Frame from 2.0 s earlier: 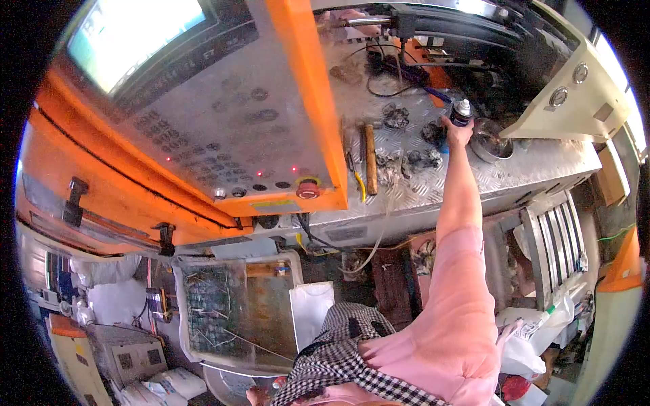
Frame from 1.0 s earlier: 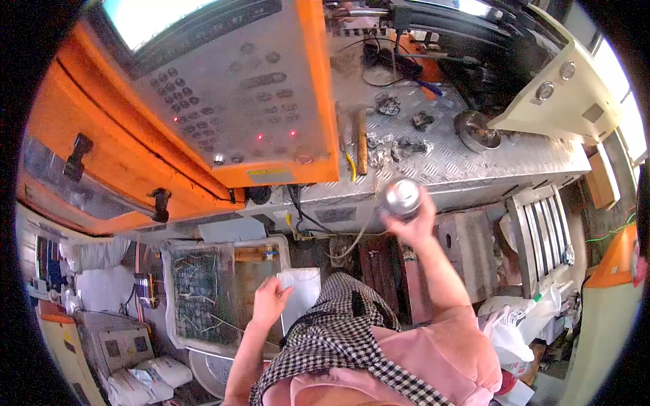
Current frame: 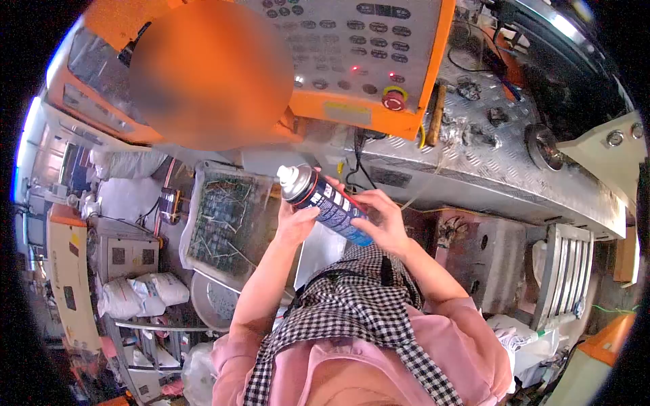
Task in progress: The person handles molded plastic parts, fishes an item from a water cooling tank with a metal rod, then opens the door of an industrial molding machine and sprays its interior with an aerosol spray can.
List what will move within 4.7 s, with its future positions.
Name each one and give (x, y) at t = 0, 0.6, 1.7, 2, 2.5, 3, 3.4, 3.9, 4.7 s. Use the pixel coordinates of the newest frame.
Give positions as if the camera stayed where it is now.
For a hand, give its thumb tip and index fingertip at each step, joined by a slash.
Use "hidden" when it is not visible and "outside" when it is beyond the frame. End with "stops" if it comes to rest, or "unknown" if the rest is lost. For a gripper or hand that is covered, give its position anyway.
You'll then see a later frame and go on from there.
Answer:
blue and black aerosol spray can: (325, 204) (326, 219) (310, 230) (306, 227) (304, 225) (299, 227) (295, 231) (291, 225) (265, 282)
left hand: (319, 208)/(318, 169) (322, 227)/(316, 187) (313, 240)/(290, 205) (310, 234)/(288, 204) (310, 235)/(290, 205) (306, 237)/(287, 207) (304, 242)/(283, 213) (300, 235)/(283, 209) (271, 288)/(255, 273)
right hand: (352, 224)/(356, 200) (359, 237)/(359, 224) (379, 145)/(387, 136) (387, 140)/(391, 135) (388, 129)/(388, 121) (398, 142)/(402, 140) (392, 152)/(402, 153) (368, 171)/(366, 176) (370, 232)/(371, 233)

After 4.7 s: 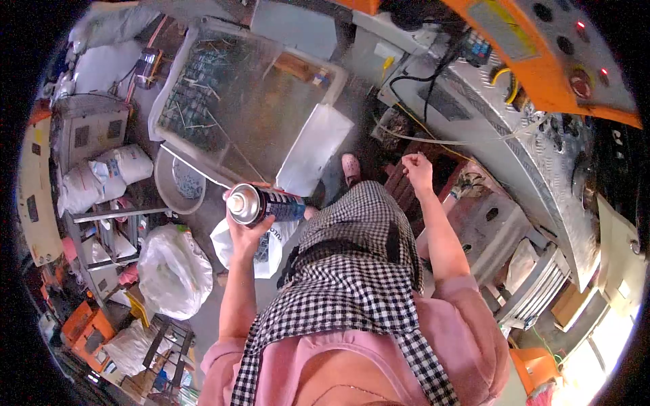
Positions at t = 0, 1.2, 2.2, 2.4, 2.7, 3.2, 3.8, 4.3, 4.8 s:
blue and black aerosol spray can: (265, 205) (288, 181) (259, 183) (228, 195) (192, 248) (180, 301) (184, 316) (191, 307) (186, 304)
thin red spray straw: hidden hidden (290, 135) (222, 174) (169, 243) (153, 315) (157, 341) (164, 337) (159, 326)
left hand: (274, 217)/(250, 187) (294, 185)/(276, 180) (269, 191)/(250, 172) (242, 206)/(218, 180) (197, 266)/(174, 224) (195, 317)/(161, 277) (202, 333)/(167, 291) (213, 320)/(172, 284) (206, 311)/(165, 285)
right hand: (403, 158)/(403, 159) (345, 148)/(351, 153) (292, 135)/(292, 132) (237, 167)/(228, 165) (189, 240)/(175, 242) (171, 314)/(155, 320) (174, 340)/(159, 347) (179, 337)/(167, 341) (176, 326)/(159, 329)

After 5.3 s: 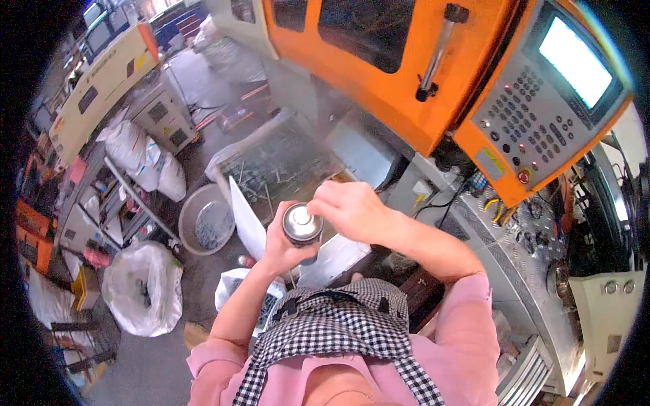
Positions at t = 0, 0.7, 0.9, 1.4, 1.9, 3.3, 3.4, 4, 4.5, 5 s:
blue and black aerosol spray can: (303, 228) (312, 223) (305, 221) (289, 225) (278, 228) (177, 367) (175, 375) (137, 387) (115, 359) (96, 292)
thin red spray straw: (313, 208) (325, 207) (321, 193) (308, 193) (298, 199) (150, 350) (150, 363) (122, 371) (107, 347) (89, 278)
left hand: (319, 243)/(303, 208) (328, 237)/(314, 203) (319, 232)/(302, 199) (300, 234)/(282, 205) (292, 238)/(275, 211) (178, 366)/(161, 369) (176, 373)/(160, 376) (139, 387)/(128, 385) (117, 358)/(110, 356) (97, 293)/(88, 289)
right hand: (324, 220)/(320, 210) (334, 214)/(333, 205) (343, 191)/(332, 165) (477, 112)/(505, 95) (473, 113)/(503, 95) (344, 277)/(339, 263) (341, 276)/(340, 268) (263, 313)/(267, 304) (240, 306)/(247, 299) (203, 261)/(205, 257)

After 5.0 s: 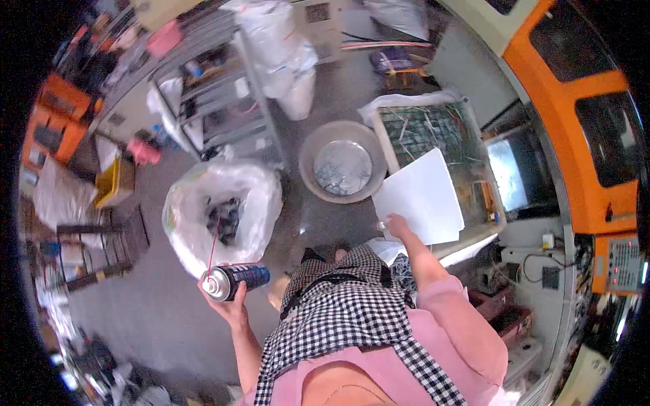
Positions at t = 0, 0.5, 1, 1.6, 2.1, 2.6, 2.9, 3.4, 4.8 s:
blue and black aerosol spray can: (236, 279) (264, 124) (304, 58) (326, 19) outside outside outside outside outside
thin red spray straw: (214, 246) (274, 92) (310, 28) (326, 3) outside outside outside outside hidden
left hand: (241, 282)/(208, 268) (267, 129)/(252, 105) (306, 57)/(287, 39) (334, 23)/(320, 10) (349, 1)/outside outside outside outside outside
right hand: (384, 231)/(384, 225) (385, 266)/(391, 265) (400, 227)/(402, 226) (394, 226)/(397, 229) (397, 119)/(402, 126) (399, 72)/(410, 76) (408, 45)/(418, 45) (398, 23)/(403, 23) outside

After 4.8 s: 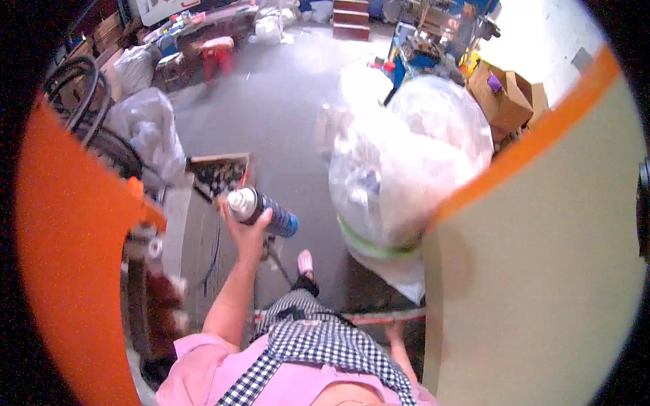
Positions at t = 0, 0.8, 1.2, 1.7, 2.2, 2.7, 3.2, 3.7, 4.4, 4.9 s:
blue and black aerosol spray can: (261, 212) (299, 52) (333, 44) (353, 38) (387, 33) (437, 46) (490, 78) (534, 114) (582, 184) (593, 238)
thin red spray straw: hidden (301, 38) (337, 36) (369, 39) (398, 33) (449, 50) (501, 83) (543, 120) (587, 191) (596, 246)
left hand: (268, 210)/(239, 195) (302, 55)/(290, 44) (336, 47)/(331, 38) (354, 42)/(357, 35) (386, 36)/(389, 30) (435, 47)/(440, 44) (490, 79)/(493, 77) (534, 116)/(536, 114) (581, 185)/(584, 185) (592, 239)/(595, 240)
right hand: (384, 322)/(393, 316) (376, 199)/(383, 200) (375, 177)/(383, 181) (338, 152)/(344, 160) (354, 144)/(357, 152) (405, 138)/(407, 146) (439, 152)/(439, 159) (486, 169)/(485, 175) (513, 202)/(510, 206) (535, 236)/(532, 239)

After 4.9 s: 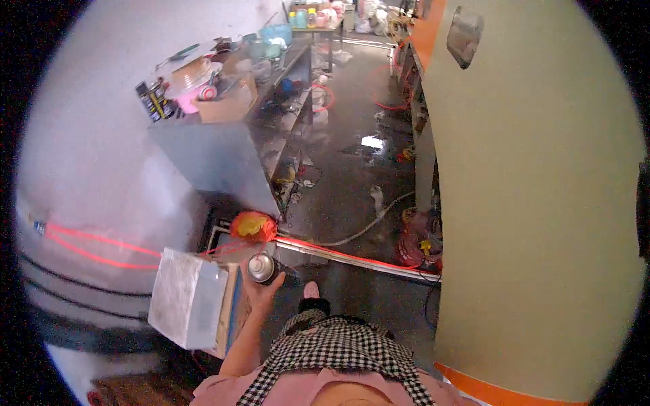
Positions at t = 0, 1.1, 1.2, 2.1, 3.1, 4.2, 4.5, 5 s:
blue and black aerosol spray can: (269, 270) (331, 73) (334, 70) (344, 29) (367, 16) (411, 8) (426, 12) (444, 18)
thin red spray straw: (268, 242) (332, 64) (335, 61) hidden (368, 13) (419, 5) (433, 8) hidden
orange sliding machine door with window and handle: (428, 32) (428, 32) (428, 32) (428, 32) (445, 25) (480, 48) (488, 56) (497, 65)
left hand: (281, 273)/(255, 258) (336, 75)/(323, 68) (339, 71)/(327, 66) (346, 29)/(337, 26) (368, 16)/(364, 13) (414, 10)/(414, 3) (429, 14)/(429, 7) (448, 20)/(449, 12)
right hand: (407, 339)/(411, 335) (392, 142)/(399, 139) (385, 115)/(393, 112) (398, 23)/(405, 18) (417, 12)/(420, 7) (425, 20)/(430, 16) (428, 25)/(432, 20) (431, 27)/(434, 22)

